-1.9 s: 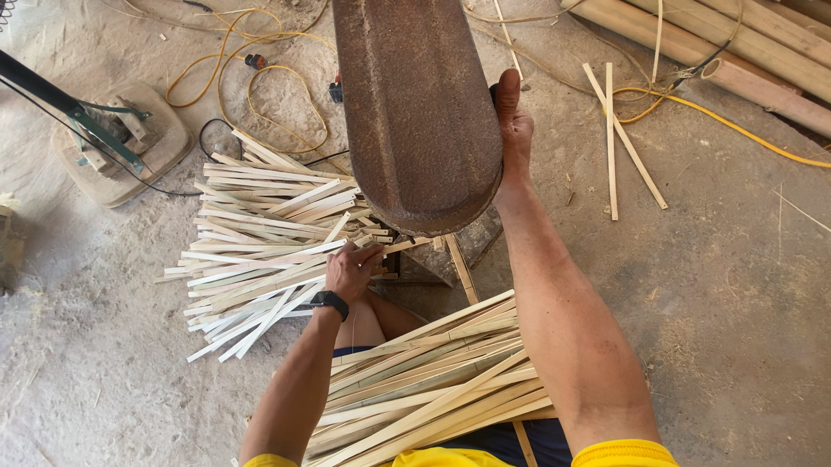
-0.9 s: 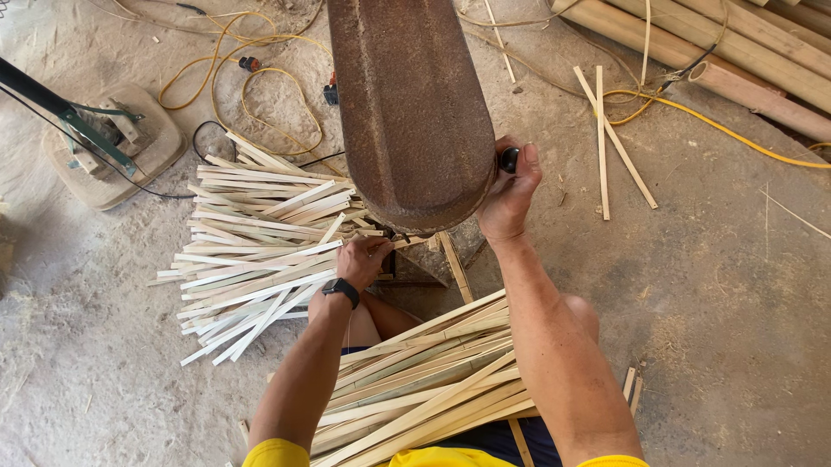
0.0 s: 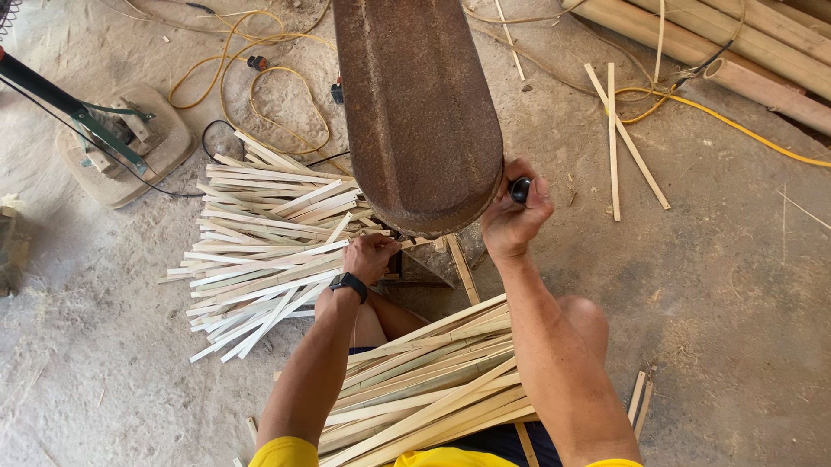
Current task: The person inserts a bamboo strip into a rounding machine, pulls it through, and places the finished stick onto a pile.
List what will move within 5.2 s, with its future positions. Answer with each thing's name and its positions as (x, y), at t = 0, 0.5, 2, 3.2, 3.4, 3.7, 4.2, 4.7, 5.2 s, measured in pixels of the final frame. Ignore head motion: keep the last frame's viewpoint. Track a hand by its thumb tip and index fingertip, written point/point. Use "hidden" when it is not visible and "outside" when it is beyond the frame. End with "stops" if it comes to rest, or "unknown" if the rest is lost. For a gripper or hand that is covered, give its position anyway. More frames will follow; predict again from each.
machine lever with black knob: (521, 189) (492, 96) (491, 92) (509, 163) (515, 165) (517, 174) (519, 188) (503, 121) (491, 92)
thin bamboo strip: hidden hidden (307, 273) (309, 277) (314, 275) (314, 276) (316, 277) (315, 278) (291, 281)
left hand: (397, 244)/(392, 241) (385, 248)/(382, 245) (382, 250)/(381, 246) (394, 249)/(387, 249) (398, 246)/(390, 248) (400, 246)/(390, 249) (400, 247)/(391, 250) (399, 247)/(391, 250) (415, 291)/(410, 279)
right hand: (533, 182)/(505, 175) (504, 80)/(473, 125) (505, 92)/(466, 128) (528, 157)/(494, 158) (532, 160)/(498, 161) (533, 170)/(504, 160) (538, 185)/(501, 179) (528, 113)/(495, 138) (505, 90)/(466, 121)

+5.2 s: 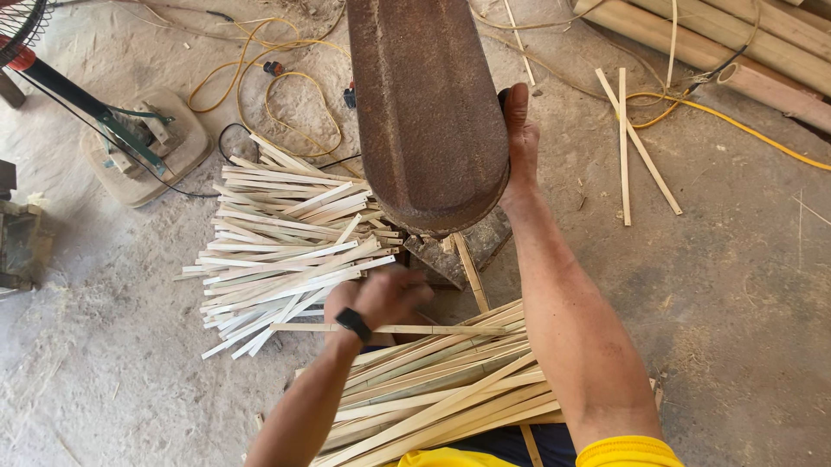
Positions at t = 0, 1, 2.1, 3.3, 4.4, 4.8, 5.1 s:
machine lever with black knob: (504, 97) (506, 101) (525, 164) (528, 193) (503, 88) stops
thin bamboo strip: (390, 330) (325, 273) (325, 273) (327, 274) (300, 286) hidden hidden
thin bamboo strip: hidden hidden hidden hidden (404, 347) (395, 325) (336, 297)
left hand: (423, 293)/(418, 281) (393, 255)/(391, 248) (403, 249)/(398, 247) (406, 250)/(399, 250) (468, 350)/(456, 331) (434, 296)/(438, 287) (408, 271)/(406, 261)
right hand: (517, 95)/(478, 126) (519, 105)/(478, 134) (544, 167)/(508, 158) (541, 200)/(510, 180) (513, 95)/(470, 126) stops

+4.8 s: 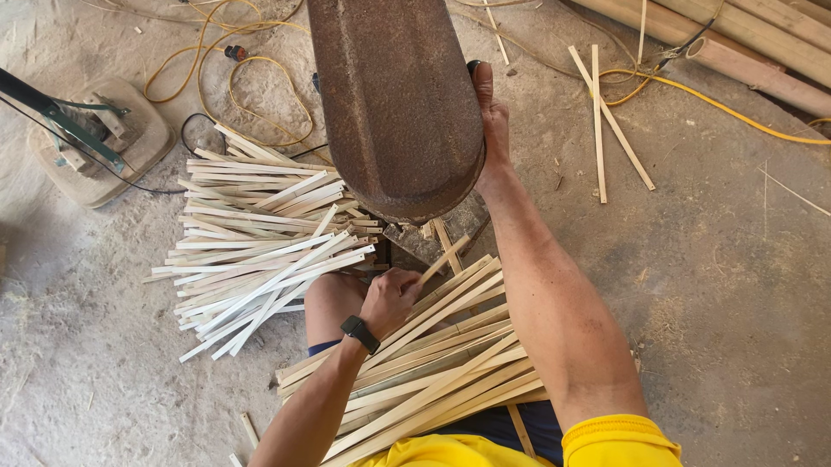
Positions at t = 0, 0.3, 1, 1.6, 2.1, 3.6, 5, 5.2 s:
machine lever with black knob: (473, 67) (471, 69) (482, 82) (503, 142) (505, 151) (472, 68) (476, 71) (480, 71)
thin bamboo strip: (379, 315) (317, 291) (309, 272) (309, 270) (309, 270) (282, 277) hidden hidden
left hand: (417, 284)/(421, 274) (390, 260)/(387, 250) (382, 245)/(379, 237) (383, 245)/(378, 236) (384, 245)/(379, 237) (409, 277)/(409, 276) (365, 243)/(368, 238) (366, 242)/(368, 239)
right hand: (483, 74)/(443, 109) (483, 75)/(444, 112) (492, 93)/(449, 111) (516, 154)/(481, 139) (516, 164)/(480, 143) (484, 73)/(438, 97) (485, 85)/(447, 102) (488, 90)/(445, 103)

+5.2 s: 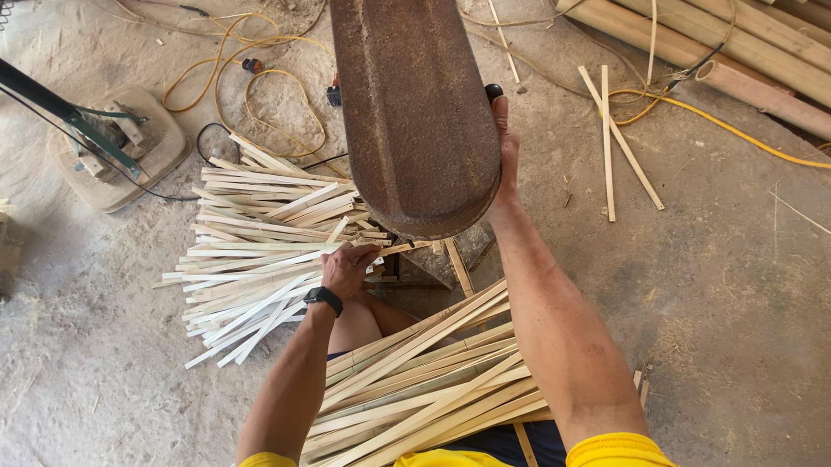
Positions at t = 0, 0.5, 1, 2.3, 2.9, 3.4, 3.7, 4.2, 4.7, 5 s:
machine lever with black knob: (493, 92) (498, 100) (511, 120) (515, 183) (488, 129) (483, 127) (489, 124) (511, 125) (512, 125) (483, 124)
thin bamboo strip: (312, 263) (309, 264) (310, 262) (310, 260) (310, 259) (295, 253) (282, 252) hidden hidden hidden
bunch of pale bamboo sticks: (269, 280) (269, 280) (269, 280) (269, 280) (269, 280) (269, 280) (269, 280) (256, 260) (265, 245) (265, 245)
left hand: (374, 254)/(376, 250) (374, 254)/(375, 250) (372, 250)/(377, 244) (395, 245)/(390, 245) (392, 246)/(387, 245) (368, 246)/(364, 239) (310, 311)/(293, 239) (278, 266)/(287, 241) (307, 260)/(293, 218) (430, 308)/(411, 283)
right hand: (501, 111)/(458, 122) (507, 117)/(465, 122) (521, 138)/(477, 130) (527, 180)/(501, 170) (505, 117)/(480, 135) (498, 111)/(471, 132) (505, 115)/(474, 126) (523, 119)/(478, 129) (524, 122)/(478, 132) (498, 119)/(463, 131)

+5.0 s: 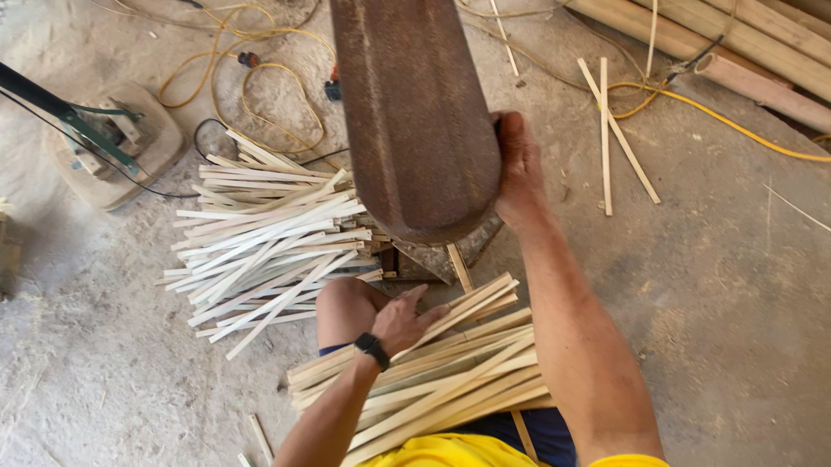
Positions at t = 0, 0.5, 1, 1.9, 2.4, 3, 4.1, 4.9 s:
machine lever with black knob: (497, 127) (486, 133) (494, 141) (494, 142) (496, 144) (498, 142) (513, 182) (502, 144)
thin bamboo strip: (403, 331) (373, 322) (335, 300) (306, 281) (305, 281) (305, 280) (305, 281) (309, 288)
left hand: (443, 309)/(423, 285) (408, 300)/(420, 283) (403, 282)/(400, 272) (398, 256)/(394, 256) stops
right hand: (513, 122)/(476, 134) (502, 121)/(476, 145) (509, 132)/(481, 156) (510, 132)/(479, 157) (512, 137)/(478, 156) (516, 131)/(482, 159) (528, 181)/(499, 178) (523, 135)/(492, 144)

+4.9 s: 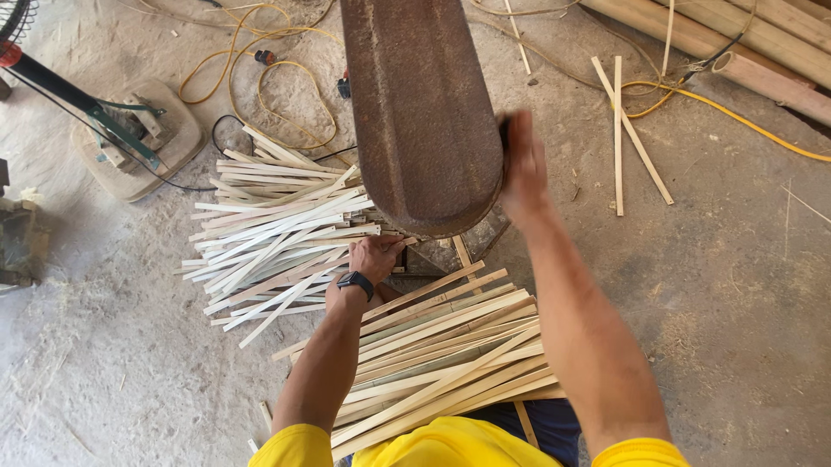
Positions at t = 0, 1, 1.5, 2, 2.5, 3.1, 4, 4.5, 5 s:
machine lever with black knob: (505, 130) (497, 101) (491, 106) (514, 157) (519, 188) (491, 105) (491, 101) (492, 103) (511, 143)
thin bamboo strip: (380, 310) (329, 276) (307, 270) (308, 270) (309, 269) (305, 266) hidden hidden hidden
thin bamboo strip: (400, 315) (400, 315) (400, 315) (400, 315) (400, 315) (400, 315) (309, 274) stops
right hand: (526, 121)/(495, 131) (511, 90)/(466, 108) (507, 97)/(462, 117) (529, 159)/(494, 158) (533, 188)/(507, 179) (508, 85)/(483, 98) (507, 87)/(462, 103) (506, 90)/(467, 114) (529, 148)/(491, 154)

